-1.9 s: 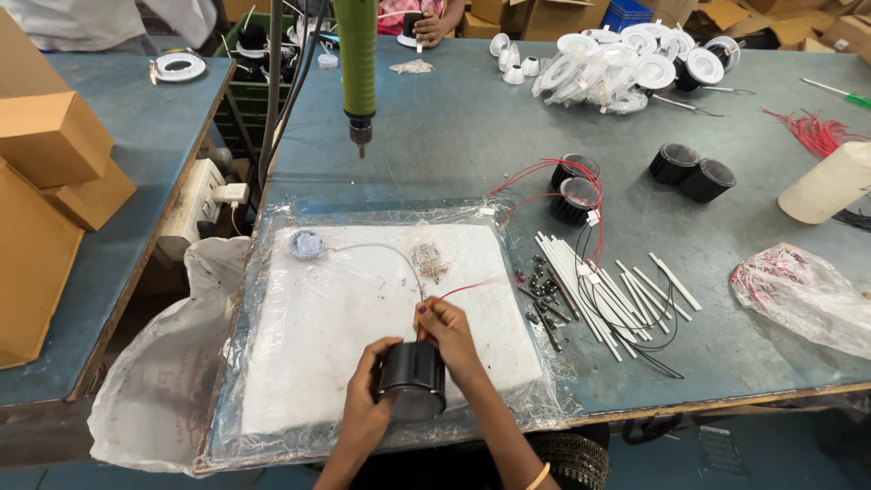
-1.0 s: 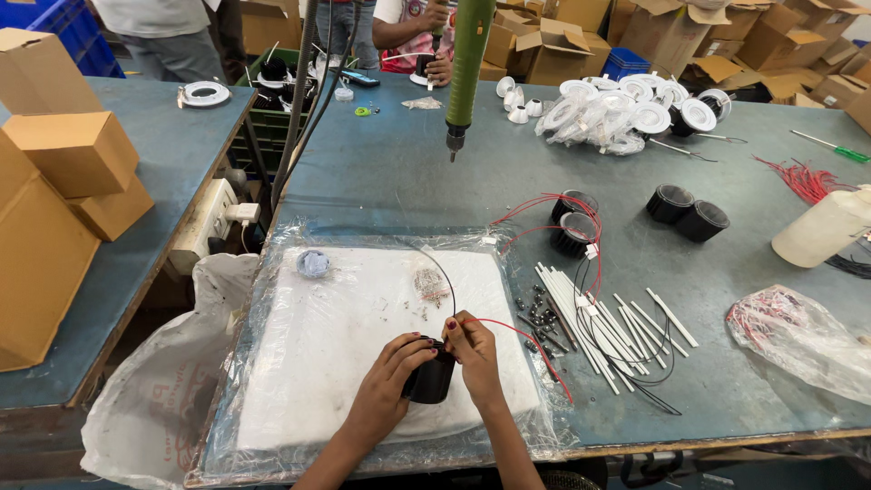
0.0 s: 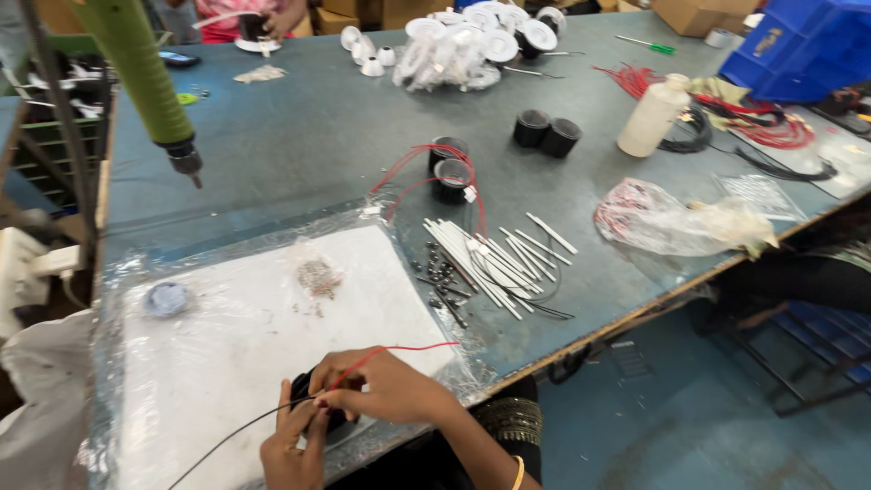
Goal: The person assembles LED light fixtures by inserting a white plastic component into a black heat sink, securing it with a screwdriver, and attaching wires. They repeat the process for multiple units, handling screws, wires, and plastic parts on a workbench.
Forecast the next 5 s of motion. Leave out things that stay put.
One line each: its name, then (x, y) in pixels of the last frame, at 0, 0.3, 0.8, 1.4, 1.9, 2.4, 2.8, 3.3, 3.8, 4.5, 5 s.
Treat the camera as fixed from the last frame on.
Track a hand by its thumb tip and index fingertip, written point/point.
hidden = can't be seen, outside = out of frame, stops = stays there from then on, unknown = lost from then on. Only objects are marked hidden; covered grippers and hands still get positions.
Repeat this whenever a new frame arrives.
black finned heat sink with wires: (321, 406) (323, 398) (303, 411) (303, 411) (303, 411) (303, 411) (303, 411) (303, 411) (303, 411) (322, 403) (317, 404)
long white sleeve tube: hidden hidden (491, 284) (554, 214) (663, 132) (628, 95) (555, 154) (547, 197) (541, 211) (379, 276) (419, 261)
left hand: (322, 408)/(325, 397) (321, 391)/(334, 384) (358, 354)/(370, 339) (388, 299)/(409, 287) (422, 319)/(440, 317) (427, 324)/(444, 320) (422, 318)/(440, 312) (416, 317)/(431, 311) (367, 374)/(382, 352) (349, 398)/(355, 383) (344, 402)/(354, 399)
right hand: (326, 403)/(318, 397) (483, 299)/(490, 297) (515, 315)/(523, 315) (553, 299)/(543, 292) (511, 214)/(509, 200) (509, 214)/(504, 199) (469, 261)/(462, 245) (441, 293)/(437, 279) (416, 302)/(414, 287) (339, 380)/(334, 373) (358, 358)/(347, 356)

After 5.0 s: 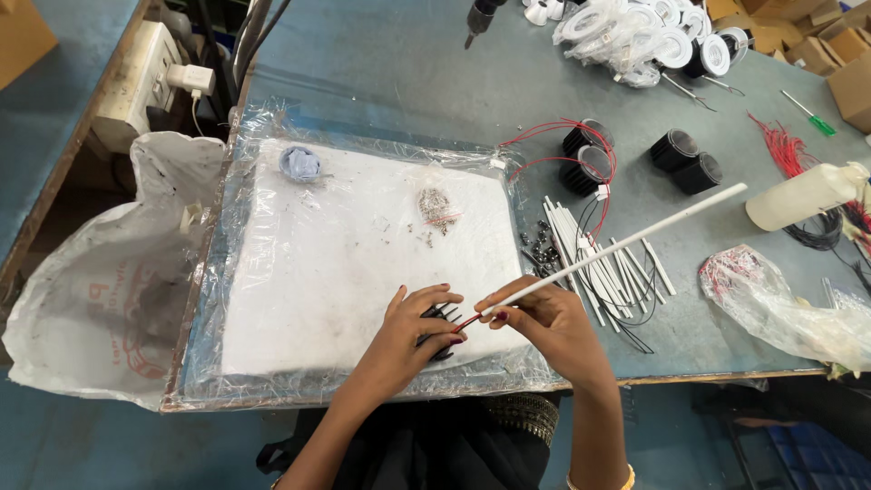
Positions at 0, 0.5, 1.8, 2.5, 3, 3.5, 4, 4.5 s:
black finned heat sink with wires: (438, 332) (432, 326) (431, 337) (428, 336) (428, 336) (428, 337) (426, 337) (469, 376)
long white sleeve tube: (612, 249) (550, 273) (570, 333) (558, 328) (555, 349) (544, 328) (543, 353) (473, 292)
left hand: (454, 340)/(461, 341) (451, 345)/(448, 339) (449, 376)/(426, 295) (448, 374)/(425, 295) (451, 375)/(423, 293) (450, 377)/(423, 293) (449, 375)/(430, 291) (473, 334)/(479, 330)
right hand: (501, 311)/(488, 303) (465, 332)/(463, 330) (471, 354)/(473, 356) (480, 347)/(474, 339) (468, 357)/(463, 346) (455, 349)/(468, 351) (454, 352)/(463, 348) (481, 421)/(495, 329)

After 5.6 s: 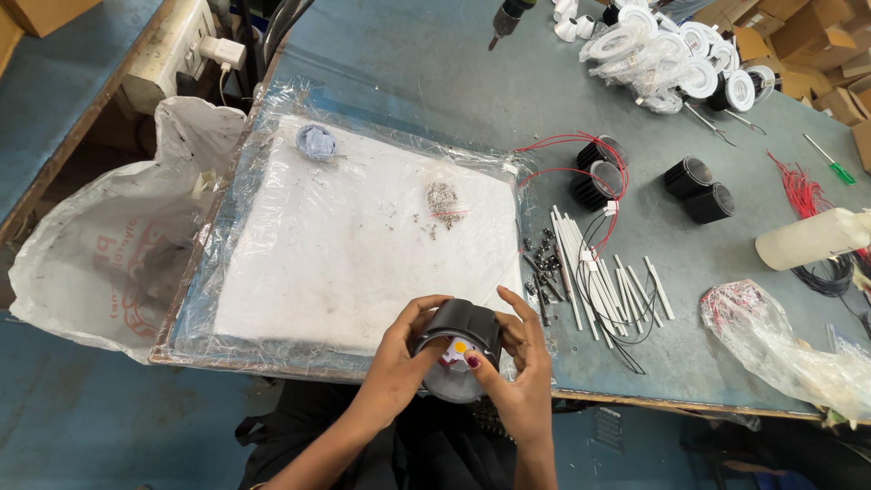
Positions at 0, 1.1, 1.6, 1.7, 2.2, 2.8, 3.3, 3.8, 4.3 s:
black finned heat sink with wires: (459, 350) (437, 345) (401, 342) (398, 341) (423, 366) (431, 385) (442, 371) (444, 360) (400, 346)
long white sleeve tube: hidden (521, 291) (508, 302) (506, 304) (512, 322) (520, 330) (518, 333) (532, 317) (558, 362)
left hand: (449, 339)/(453, 305) (417, 341)/(432, 339) (383, 326)/(401, 317) (380, 332)/(399, 307) (399, 363)/(423, 311) (410, 387)/(439, 332) (427, 355)/(445, 325) (438, 340)/(448, 318) (394, 324)/(445, 308)
right hand: (468, 356)/(502, 292) (534, 303)/(550, 270) (590, 299)/(593, 293) (590, 302)/(592, 298) (572, 310)/(568, 310) (598, 295)/(593, 298) (585, 317)/(584, 315) (529, 326)/(507, 318) (491, 347)/(487, 340)

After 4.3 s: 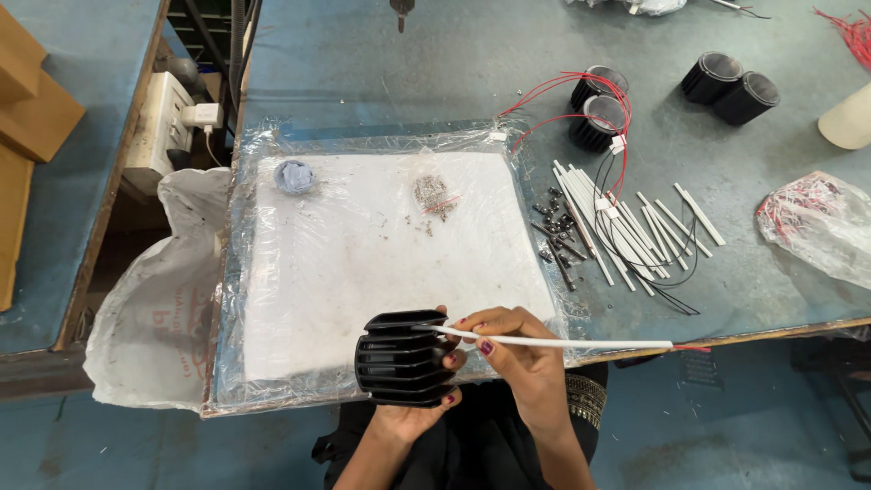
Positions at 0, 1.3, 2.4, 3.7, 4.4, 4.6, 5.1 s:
black finned heat sink with wires: (404, 358) (424, 289) (426, 294) (431, 309) stops
long white sleeve tube: (558, 342) (444, 347) (447, 359) (447, 374) (447, 372) (449, 369) (444, 356)
small black clip with screw: hidden hidden (558, 201) (434, 278) (431, 280) (437, 277) (441, 279)
left hand: (392, 338)/(442, 308) (436, 328)/(423, 266) (444, 330)/(431, 273) (443, 348)/(444, 297) (412, 297)/(423, 272) (430, 287)/(439, 276) (431, 289)/(439, 282)
right hand: (484, 342)/(479, 335) (427, 332)/(430, 296) (559, 208)/(562, 204) (447, 292)/(441, 283) (450, 292)/(442, 288) (450, 294)/(441, 287) (461, 247)/(447, 243)

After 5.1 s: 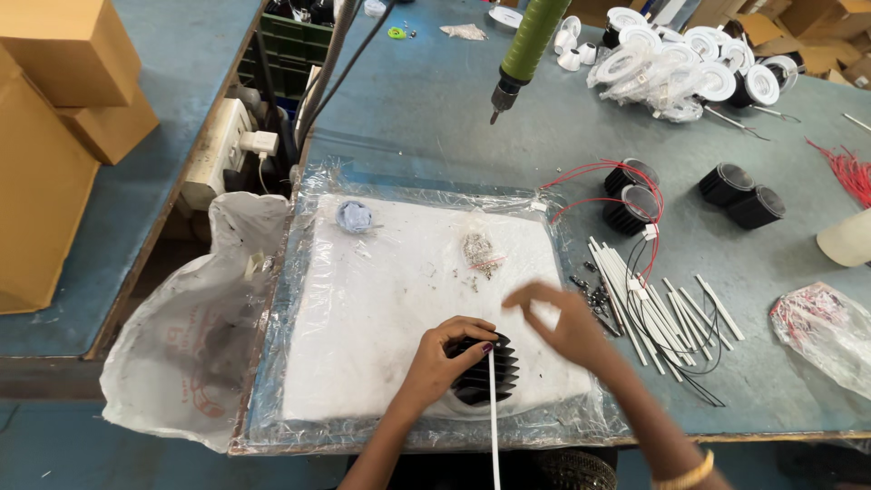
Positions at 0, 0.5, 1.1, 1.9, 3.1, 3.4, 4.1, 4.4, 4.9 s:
long white sleeve tube: (494, 419) (489, 418) (491, 429) (491, 435) (492, 438) (494, 439) (493, 436) (493, 437) (493, 428)
green electric screwdriver: (528, 49) (526, 27) (606, 222) (601, 254) (593, 255) (586, 254) (570, 244) (569, 250) (551, 237)
left hand: (486, 348)/(493, 341) (486, 348)/(492, 340) (486, 348)/(493, 340) (485, 350)/(492, 337) (484, 351)/(492, 337) (484, 350)/(492, 337) (477, 349)/(490, 337) (475, 349)/(488, 339) (487, 413)/(474, 308)
right hand: (521, 310)/(509, 305) outside (674, 257)/(562, 262) (671, 287)/(559, 282) (540, 280)/(548, 273) (533, 279)/(543, 271) (526, 271)/(533, 266) (532, 294)/(533, 282) (516, 295)/(518, 281)

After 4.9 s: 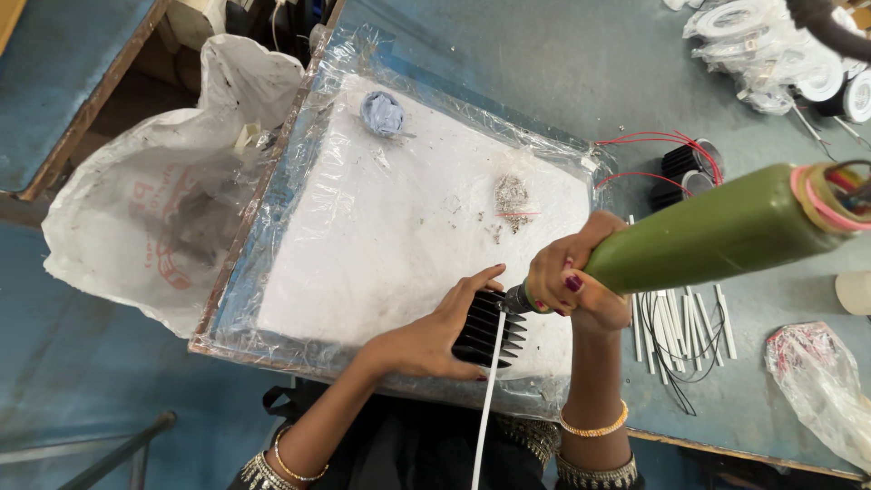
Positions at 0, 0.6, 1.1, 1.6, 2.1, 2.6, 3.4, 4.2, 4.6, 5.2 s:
black finned heat sink with wires: (489, 329) (489, 331) (488, 330) (488, 328) (489, 329) (489, 330) (488, 331) (486, 328) (485, 326) (502, 311)
long white sleeve tube: (487, 400) (486, 408) (485, 409) (490, 405) (487, 413) (486, 414) (488, 414) (489, 403) (490, 399) (553, 350)
green electric screwdriver: (701, 240) (743, 267) (738, 266) (717, 265) (810, 239) (737, 241) (693, 262) (684, 260) (693, 269) (779, 167)
small black clip with screw: (504, 305) (507, 304) (508, 304) (507, 306) (508, 306) (509, 307) (506, 306) (502, 304) (502, 304) (521, 278)
left hand: (485, 383)/(499, 266) (488, 379)/(497, 294) (490, 374)/(497, 294) (490, 373)/(498, 297) (485, 373)/(499, 300) (486, 373)/(498, 299) (487, 372)/(497, 298) (490, 372)/(498, 290) (489, 370)/(497, 284) (521, 324)/(508, 286)
right hand: (577, 280)/(584, 263) (617, 278)/(627, 264) (615, 276)/(627, 264) (598, 279)/(612, 262) (831, 300)/(691, 237) (781, 292)/(630, 237) (727, 311)/(604, 254) (701, 321)/(589, 254) (699, 343)/(594, 254) (819, 224)/(671, 187)

